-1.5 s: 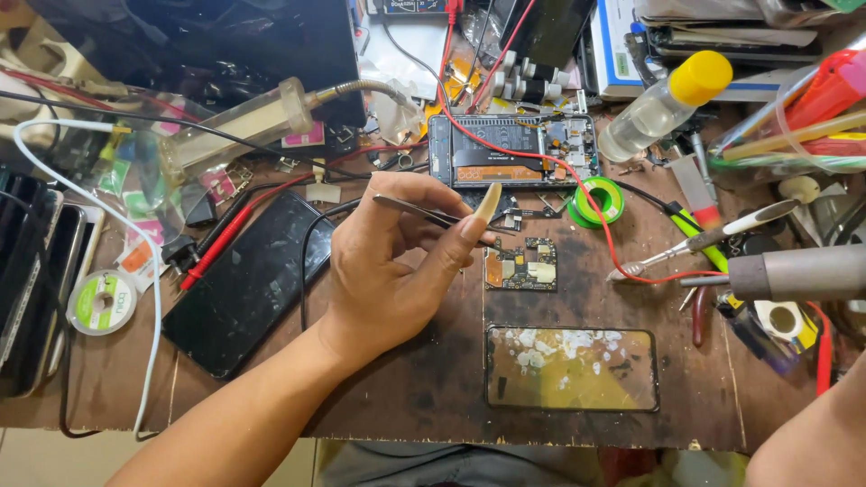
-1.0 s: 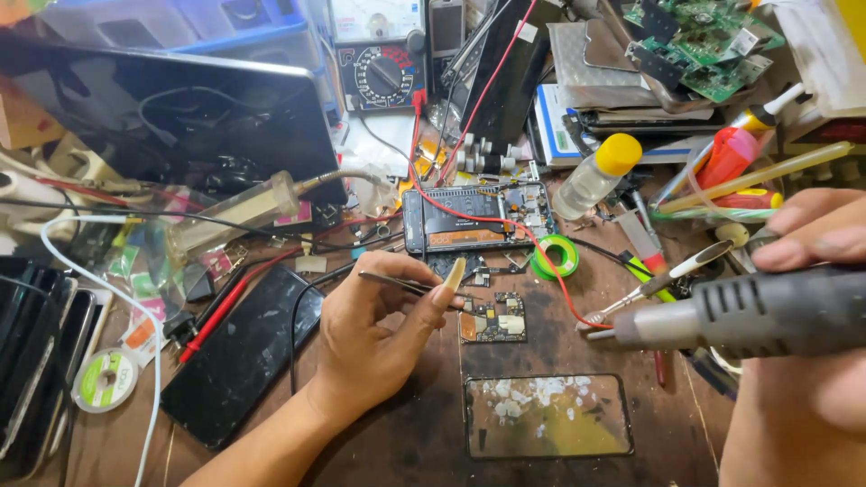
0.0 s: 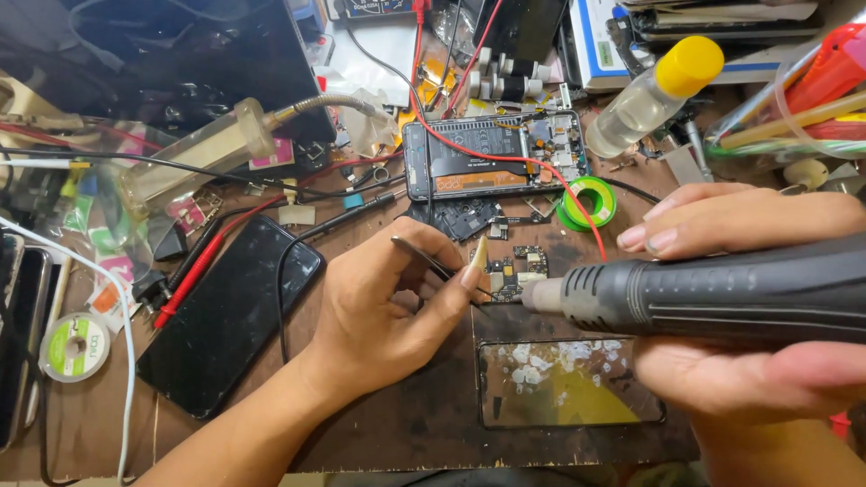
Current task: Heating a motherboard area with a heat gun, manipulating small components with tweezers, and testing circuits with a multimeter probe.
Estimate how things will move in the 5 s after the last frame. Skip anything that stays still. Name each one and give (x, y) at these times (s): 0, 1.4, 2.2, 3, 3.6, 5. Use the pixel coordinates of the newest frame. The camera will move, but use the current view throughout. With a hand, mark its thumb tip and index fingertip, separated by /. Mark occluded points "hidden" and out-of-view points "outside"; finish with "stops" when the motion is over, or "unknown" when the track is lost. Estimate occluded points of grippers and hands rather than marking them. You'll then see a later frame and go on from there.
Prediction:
black hot air gun: (737, 292) (724, 252) (716, 253) (713, 251) (710, 254) (707, 257)
right hand: (860, 378)/(694, 263) (790, 268)/(796, 197) (744, 255)/(678, 259) (699, 261)/(618, 250) (697, 270)/(614, 256) (695, 270)/(612, 259)

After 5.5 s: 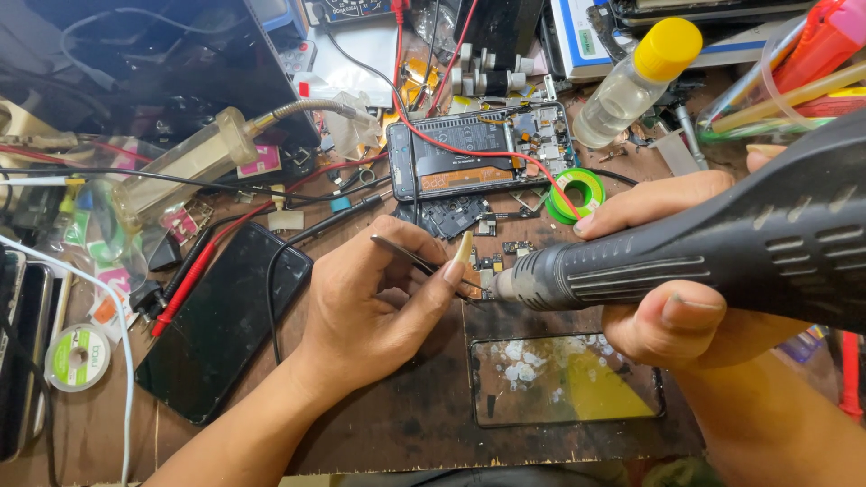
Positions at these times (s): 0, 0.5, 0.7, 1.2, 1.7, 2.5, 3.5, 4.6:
right hand: (644, 242)/(601, 243) (658, 263)/(594, 255) (660, 265)/(592, 253) (654, 265)/(586, 251) (654, 268)/(588, 248) (664, 282)/(606, 273) (648, 274)/(608, 266) (636, 279)/(599, 253)

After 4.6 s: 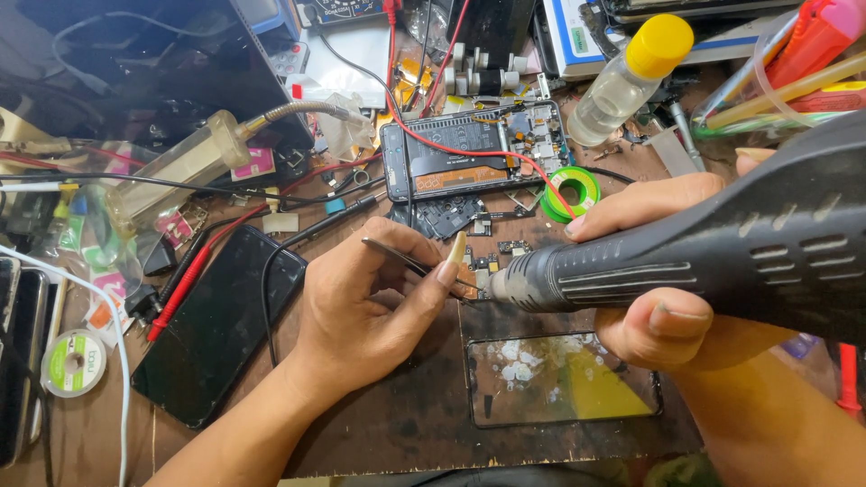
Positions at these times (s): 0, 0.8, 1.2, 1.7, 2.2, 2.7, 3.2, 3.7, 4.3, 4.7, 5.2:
right hand: (629, 276)/(593, 251) (659, 291)/(587, 258) (665, 288)/(636, 251) (659, 291)/(599, 259) (656, 298)/(597, 265) (662, 305)/(600, 260) (663, 300)/(601, 260) (654, 297)/(595, 260) (650, 287)/(596, 265) (655, 295)/(657, 228) (658, 297)/(597, 260)

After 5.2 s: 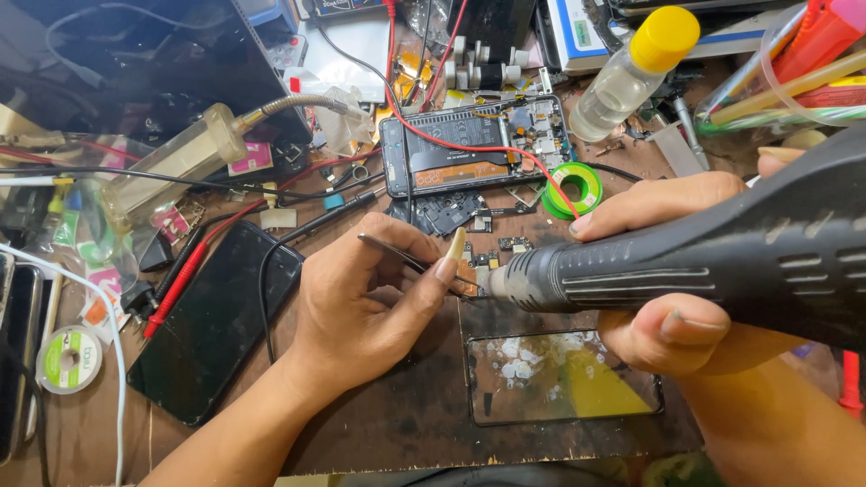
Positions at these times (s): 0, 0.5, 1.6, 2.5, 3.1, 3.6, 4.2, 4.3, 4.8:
black hot air gun: (689, 258) (683, 261) (687, 259) (714, 250) (697, 260) (710, 249) (698, 255) (704, 249) (710, 255)
metal tweezers: (418, 264) (416, 264) (417, 263) (412, 261) (332, 219) (354, 228) (407, 256) (410, 258) (416, 261)
left hand: (446, 260)/(425, 263) (445, 259)/(423, 262) (445, 260)/(424, 262) (439, 258)/(416, 258) (355, 199)/(333, 206) (379, 212)/(356, 215) (431, 248)/(408, 250) (436, 253)/(413, 253) (440, 255)/(420, 258)
right hand: (662, 297)/(599, 259) (664, 302)/(629, 248) (671, 295)/(593, 250) (707, 261)/(650, 256) (678, 274)/(682, 236) (699, 263)/(633, 273) (670, 273)/(620, 267) (687, 264)/(639, 280) (700, 266)/(677, 253)

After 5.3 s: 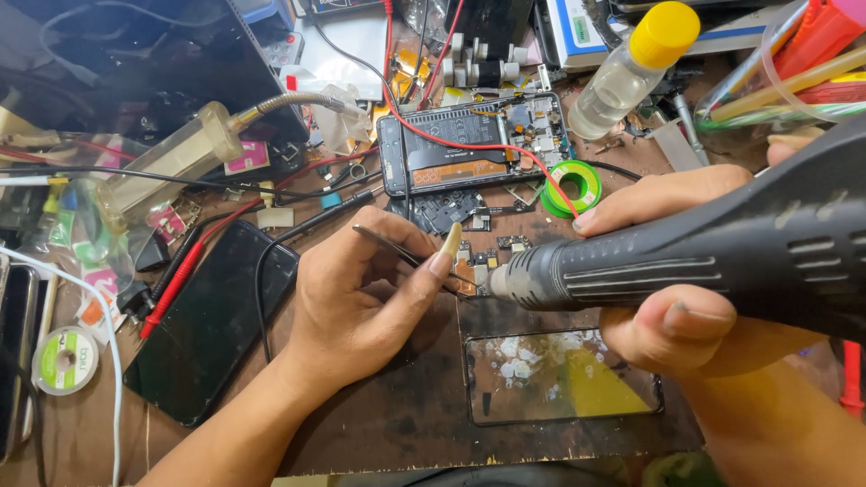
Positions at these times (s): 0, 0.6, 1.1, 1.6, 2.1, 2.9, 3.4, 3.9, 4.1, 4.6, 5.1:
right hand: (676, 282)/(600, 258) (664, 278)/(601, 266) (676, 259)/(626, 270) (656, 268)/(634, 291) (649, 255)/(612, 263) (644, 260)/(599, 243) (665, 260)/(604, 256) (671, 253)/(619, 273) (652, 255)/(605, 266) (682, 264)/(649, 248) (647, 251)/(621, 279)

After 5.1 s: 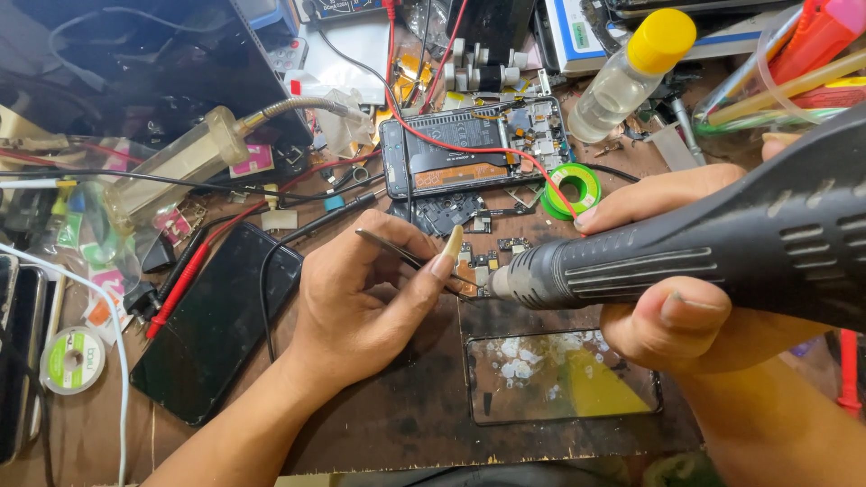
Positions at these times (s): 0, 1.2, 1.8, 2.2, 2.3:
black hot air gun: (687, 246) (796, 240) (820, 237) (784, 262) (779, 260)
metal tweezers: (418, 261) (409, 262) (426, 237) (400, 236) (399, 230)
left hand: (443, 257)/(422, 260) (432, 251)/(409, 257) (460, 226)/(431, 241) (432, 230)/(412, 228) (433, 227)/(412, 223)
right hand: (644, 254)/(620, 281) outside outside outside/(771, 258) outside/(789, 261)

